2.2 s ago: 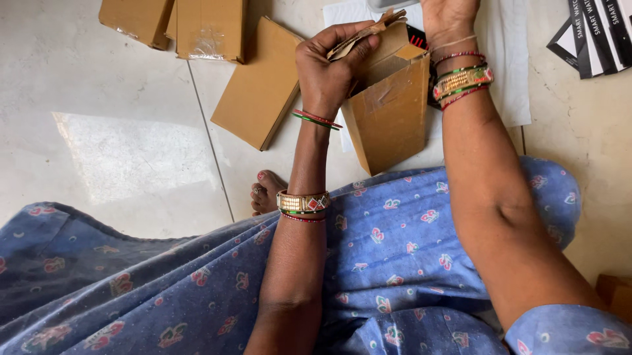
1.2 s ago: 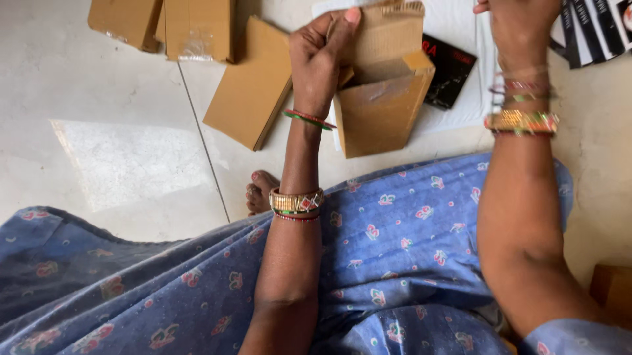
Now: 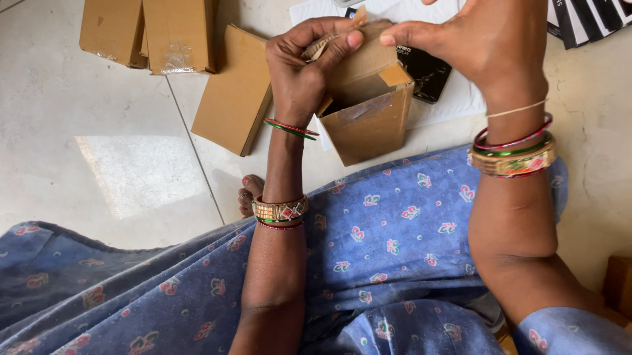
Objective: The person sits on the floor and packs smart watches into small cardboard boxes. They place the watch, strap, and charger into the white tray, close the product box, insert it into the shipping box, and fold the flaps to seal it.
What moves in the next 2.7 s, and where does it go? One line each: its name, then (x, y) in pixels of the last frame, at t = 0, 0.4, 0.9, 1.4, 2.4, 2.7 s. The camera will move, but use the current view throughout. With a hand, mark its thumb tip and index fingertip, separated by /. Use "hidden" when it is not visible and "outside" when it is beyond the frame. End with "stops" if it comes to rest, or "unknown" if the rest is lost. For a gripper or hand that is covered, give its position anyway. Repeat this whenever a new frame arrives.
brown cardboard shipping box: (367, 106) (367, 106) (371, 105) (372, 103) (364, 93) (369, 96)
left hand: (357, 36)/(354, 21) (356, 39)/(351, 20) (357, 33)/(353, 23) (341, 17)/outside (347, 30)/(338, 33) (352, 32)/(348, 27)
right hand: (396, 36)/(447, 15) (373, 40)/(377, 22) (374, 24)/(379, 18) (376, 34)/(376, 27) (410, 4)/(404, 10) (385, 27)/(384, 4)

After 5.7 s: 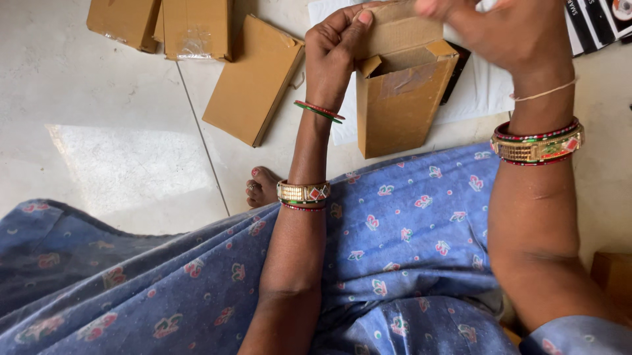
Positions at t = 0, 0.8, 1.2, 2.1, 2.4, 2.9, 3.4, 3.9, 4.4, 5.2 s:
brown cardboard shipping box: (402, 91) (385, 109) (404, 104) (397, 109) (399, 107) (395, 112) (397, 103) (391, 100) (368, 84) (353, 57)
black smart watch product box: (457, 67) (457, 67) (457, 67) (457, 67) (457, 67) (457, 67) (457, 67) (457, 67) (457, 67) (445, 51)
left hand: (366, 15)/(379, 12) (390, 34)/(396, 15) (387, 32)/(391, 23) (368, 17)/outside (384, 36)/(375, 8) (382, 33)/(373, 40) (368, 25)/(372, 21) (347, 17)/(350, 33) (333, 6)/(324, 35) (307, 11)/(309, 8)

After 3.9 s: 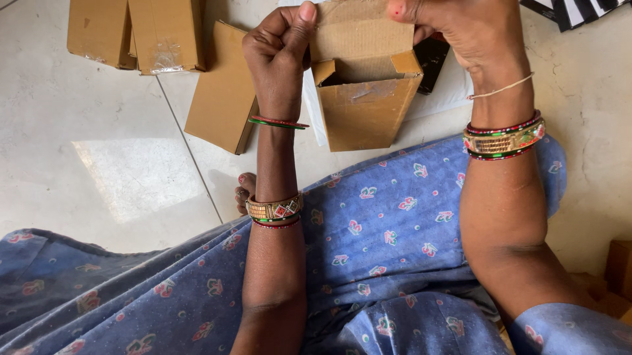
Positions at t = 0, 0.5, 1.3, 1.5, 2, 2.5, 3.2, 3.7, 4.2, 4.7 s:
brown cardboard shipping box: (365, 92) (340, 78) (321, 51) (330, 48) (375, 34) (368, 53) (379, 45) (379, 53) (354, 67) (342, 50)
black smart watch product box: (431, 61) (431, 61) (408, 37) (433, 21) (442, 22) (456, 23) (477, 42) (467, 52) (388, 24) (338, 22)
left hand: (308, 9)/(316, 26) outside/(288, 31) (267, 8)/(268, 4) (303, 22)/outside (345, 49)/outside (349, 69)/(367, 16) (340, 74)/(377, 20) (335, 76)/(382, 36) (311, 34)/(340, 8) (276, 25)/outside
right hand: (398, 6)/outside outside (430, 55)/(441, 14) (461, 19)/outside (489, 78)/(532, 10) (493, 83)/(535, 23) (510, 78)/(549, 35) (504, 76)/(542, 40) (391, 50)/(414, 15) unknown

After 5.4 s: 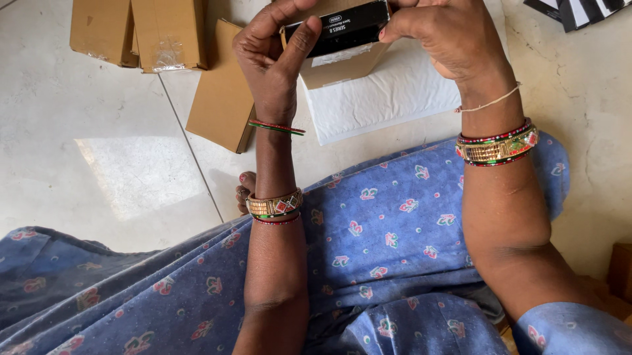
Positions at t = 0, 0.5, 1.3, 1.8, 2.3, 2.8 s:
left hand: (315, 23)/(308, 3) (318, 26)/(316, 6) (292, 19)/outside (299, 21)/outside (309, 15)/outside (296, 15)/(308, 6)
right hand: (382, 33)/(401, 26) (376, 27)/(397, 27) (391, 13)/(396, 11) (386, 0)/outside unknown

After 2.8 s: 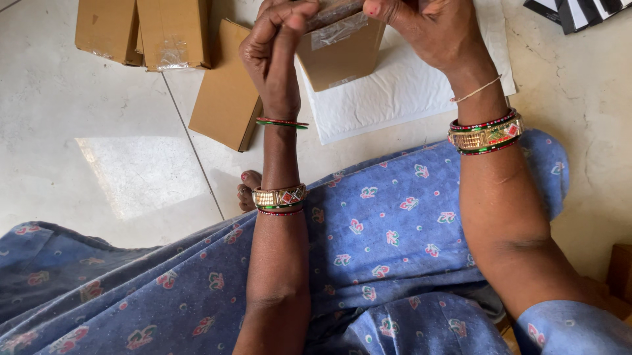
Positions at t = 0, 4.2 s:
brown cardboard shipping box: (341, 47) (334, 34)
left hand: (298, 19)/(309, 11) outside
right hand: (373, 7)/(373, 7) outside

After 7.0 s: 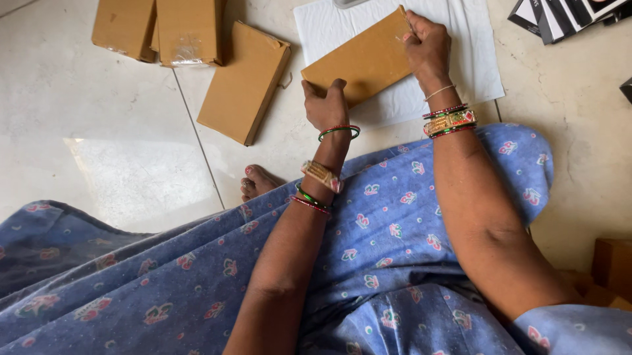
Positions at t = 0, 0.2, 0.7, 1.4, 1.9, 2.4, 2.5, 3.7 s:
brown cardboard shipping box: (361, 61) (358, 61) (367, 60) (380, 47) (374, 71) (368, 67) (366, 64) (132, 19)
left hand: (340, 83)/(306, 83) (337, 84)/(304, 84) (300, 78)/(312, 85) (279, 58)/(296, 51) (313, 53)/(314, 49) (325, 62)/(322, 75) (320, 57)/(318, 64) (238, 53)/(234, 42)
right hand: (406, 35)/(409, 14) (406, 37)/(409, 15) (312, 111)/(305, 68) outside/(451, 6) (317, 92)/(330, 42) (382, 40)/(433, 5) (394, 29)/(427, 3) unknown

